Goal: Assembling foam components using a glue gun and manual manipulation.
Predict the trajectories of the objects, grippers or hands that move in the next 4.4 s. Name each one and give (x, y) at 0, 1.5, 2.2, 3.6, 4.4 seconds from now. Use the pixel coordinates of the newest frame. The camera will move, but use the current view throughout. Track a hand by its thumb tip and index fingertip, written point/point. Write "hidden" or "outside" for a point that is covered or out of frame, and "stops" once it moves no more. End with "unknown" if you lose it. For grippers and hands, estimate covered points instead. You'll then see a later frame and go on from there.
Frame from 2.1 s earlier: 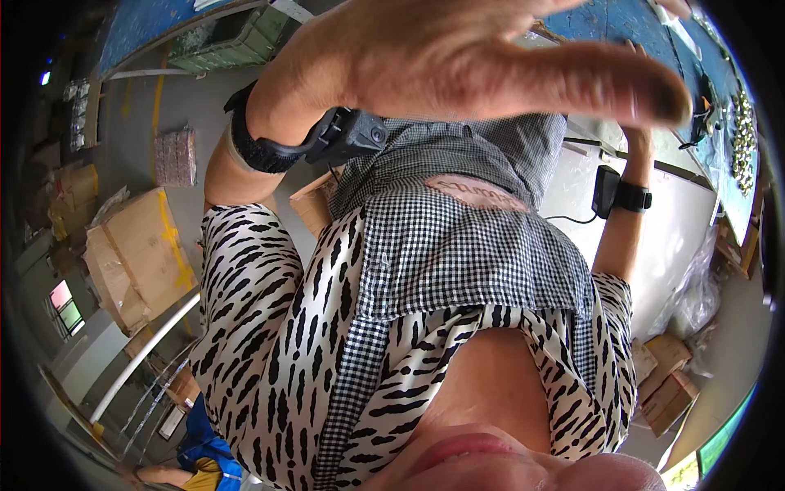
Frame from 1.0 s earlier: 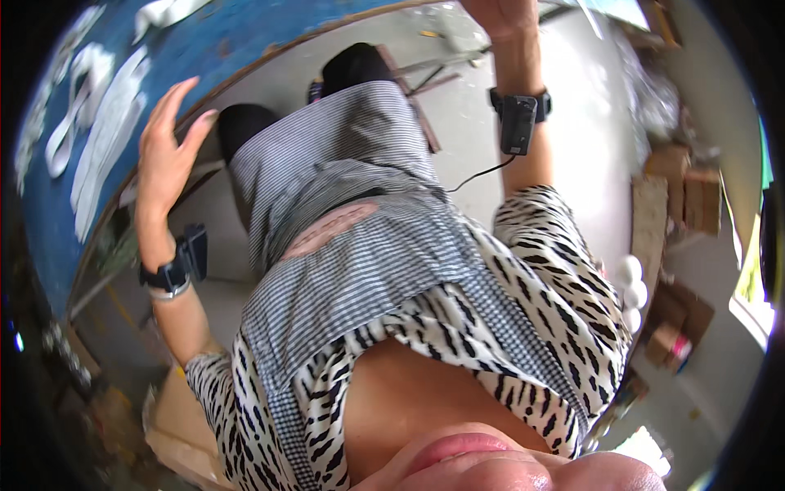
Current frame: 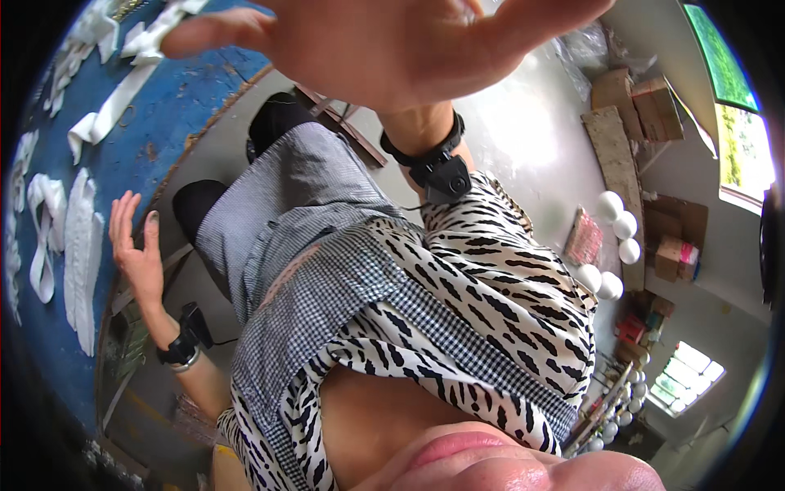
black hot glue gun: hidden outside (78, 160) (111, 169) (110, 166)
left hand: (148, 214)/(136, 196) (205, 196)/(163, 168) (211, 179)/(168, 154) (229, 159)/(182, 143) unknown

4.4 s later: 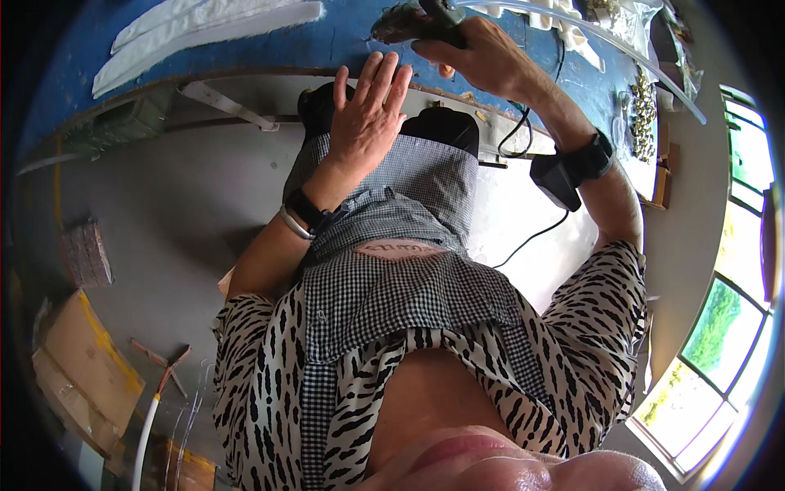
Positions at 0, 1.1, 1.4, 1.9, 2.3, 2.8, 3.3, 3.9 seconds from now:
black hot glue gun: (426, 22) (415, 20) (408, 21) (435, 27) (450, 38) hidden hidden (605, 136)
right hand: (418, 47)/(444, 58) (417, 44)/(456, 49) (408, 38)/(439, 40) (438, 48)/(465, 56) (457, 50)/(478, 63) (432, 38)/(452, 42) (488, 59)/(508, 76) (616, 120)/(601, 115)

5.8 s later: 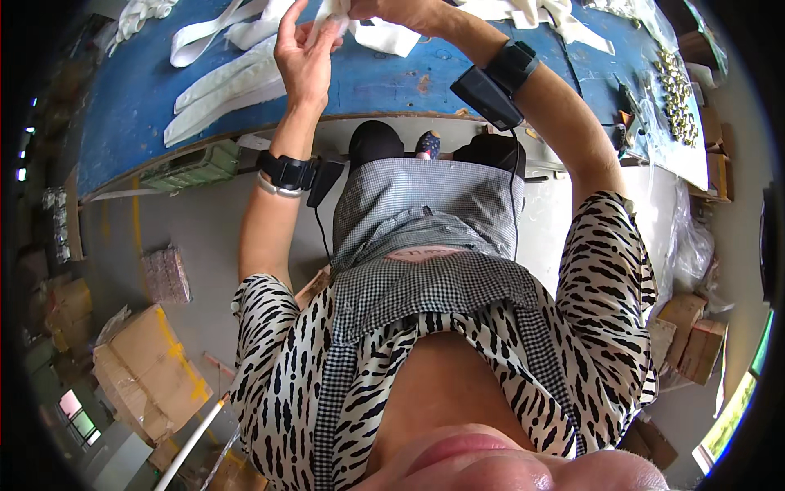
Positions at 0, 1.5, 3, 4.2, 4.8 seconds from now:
long white fabric strip: (368, 31) (401, 63) (438, 80) (443, 84) (379, 91)
left hand: (336, 23)/(308, 4) (322, 46)/(327, 38) (345, 84)/(349, 84) (336, 89)/(337, 88) (326, 90)/(328, 85)
right hand: (348, 15)/(335, 9) (551, 42)/(527, 51) (518, 72)/(515, 76) (517, 65)/(518, 71) (516, 79)/(526, 81)

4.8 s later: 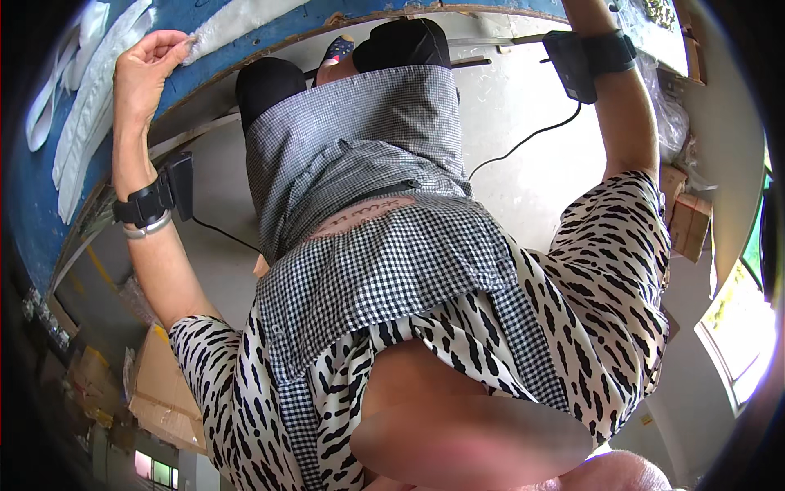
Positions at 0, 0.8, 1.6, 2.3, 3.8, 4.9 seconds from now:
long white fabric strip: (249, 15) (282, 4) outside outside outside outside
left hand: (185, 47)/(187, 39) (185, 45)/(186, 38) (308, 18)/outside (304, 34)/outside (304, 24)/outside outside

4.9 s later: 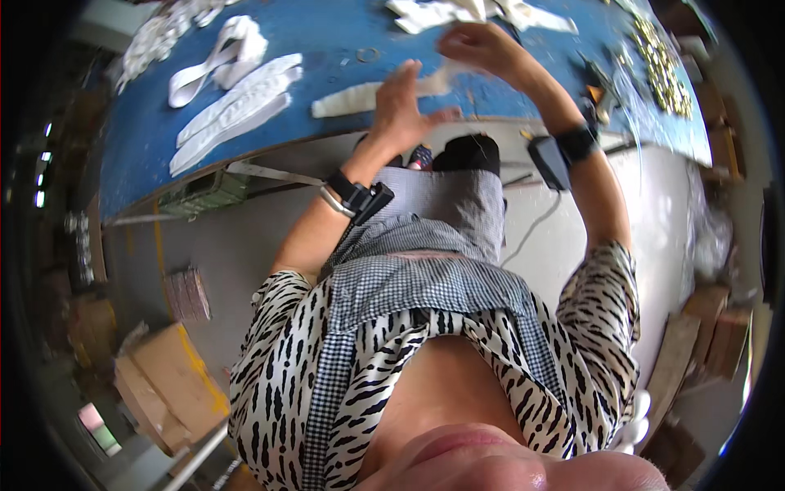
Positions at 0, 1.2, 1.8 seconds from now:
black hot glue gun: (597, 88) (611, 106) (638, 101)
long white fabric strip: (368, 96) (347, 81) (340, 86)
left hand: (453, 111)/(418, 68) (309, 77)/(329, 63) (304, 78)/(317, 64)
right hand: (440, 49)/(437, 46) (614, 103)/(611, 106) (616, 99)/(616, 95)

